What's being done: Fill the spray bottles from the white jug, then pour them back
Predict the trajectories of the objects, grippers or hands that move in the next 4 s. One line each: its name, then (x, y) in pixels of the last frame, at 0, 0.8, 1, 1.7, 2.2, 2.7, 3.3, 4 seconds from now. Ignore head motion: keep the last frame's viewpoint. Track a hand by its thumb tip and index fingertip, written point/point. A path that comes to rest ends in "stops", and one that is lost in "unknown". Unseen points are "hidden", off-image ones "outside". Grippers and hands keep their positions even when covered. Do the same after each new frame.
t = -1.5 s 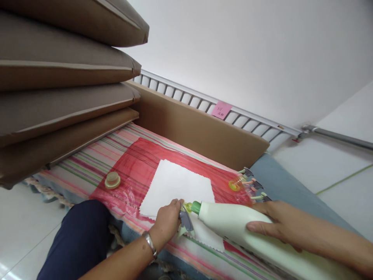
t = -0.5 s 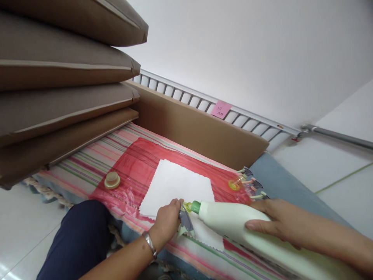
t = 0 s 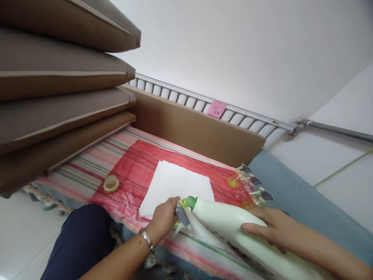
white detergent jug with green spout: (245, 231) (221, 182) (216, 176) (220, 182) (230, 186) stops
yellow ribbed spray bottle body: (185, 207) (178, 208) (177, 208) (180, 208) (181, 206) (197, 203) (193, 210) (193, 207)
grey and pale green trigger spray head: (182, 217) (172, 209) (169, 207) (173, 207) (174, 203) (184, 194) (197, 123) (196, 169)
left hand: (174, 215)/(180, 200) (172, 209)/(175, 194) (173, 208)/(174, 193) (176, 209)/(174, 206) (176, 206)/(175, 203) (197, 201)/(189, 188) (207, 123)/(204, 128) (209, 167)/(203, 169)
right hand: (241, 224)/(249, 233) (227, 187)/(228, 194) (214, 184)/(216, 189) (225, 196)/(227, 193) (225, 204)/(226, 198) (209, 212)/(193, 196) (208, 215)/(192, 202) (210, 213)/(193, 200)

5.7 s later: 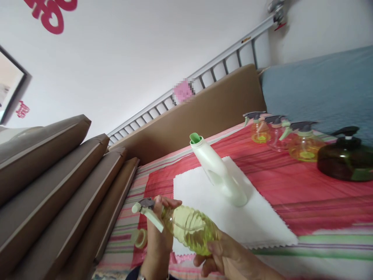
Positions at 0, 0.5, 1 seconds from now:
right hand: (208, 242)/(192, 221) (203, 237)/(192, 217) (207, 218)/(185, 236)

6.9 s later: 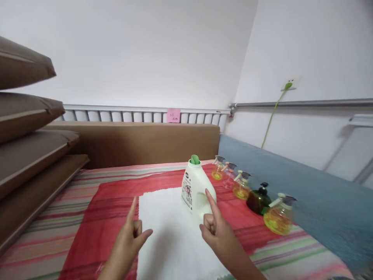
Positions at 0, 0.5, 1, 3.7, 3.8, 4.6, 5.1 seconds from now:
yellow ribbed spray bottle body: (278, 219) (278, 219) (278, 219) hidden hidden hidden outside
grey and pale green trigger spray head: (286, 200) (286, 200) (286, 200) hidden hidden hidden (150, 239)
left hand: (148, 223)/(132, 199) (145, 212)/(130, 191) (155, 232)/(156, 212) unknown
right hand: (202, 223)/(207, 192) (184, 218)/(194, 198) (204, 204)/(209, 198) unknown

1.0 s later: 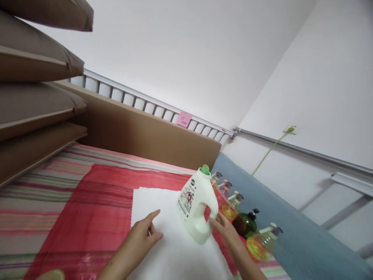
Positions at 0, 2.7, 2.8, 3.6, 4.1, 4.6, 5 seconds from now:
yellow ribbed spray bottle body: (260, 246) hidden hidden hidden outside outside outside
grey and pale green trigger spray head: (273, 229) hidden hidden hidden (177, 243) (176, 241) (172, 244)

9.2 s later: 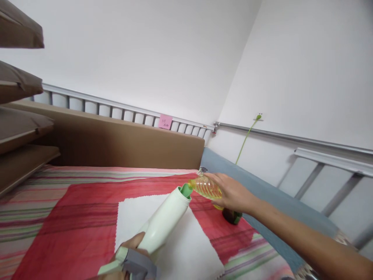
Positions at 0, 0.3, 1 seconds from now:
right hand: (214, 198)/(204, 175) (217, 197)/(205, 176) (213, 187)/(201, 171)

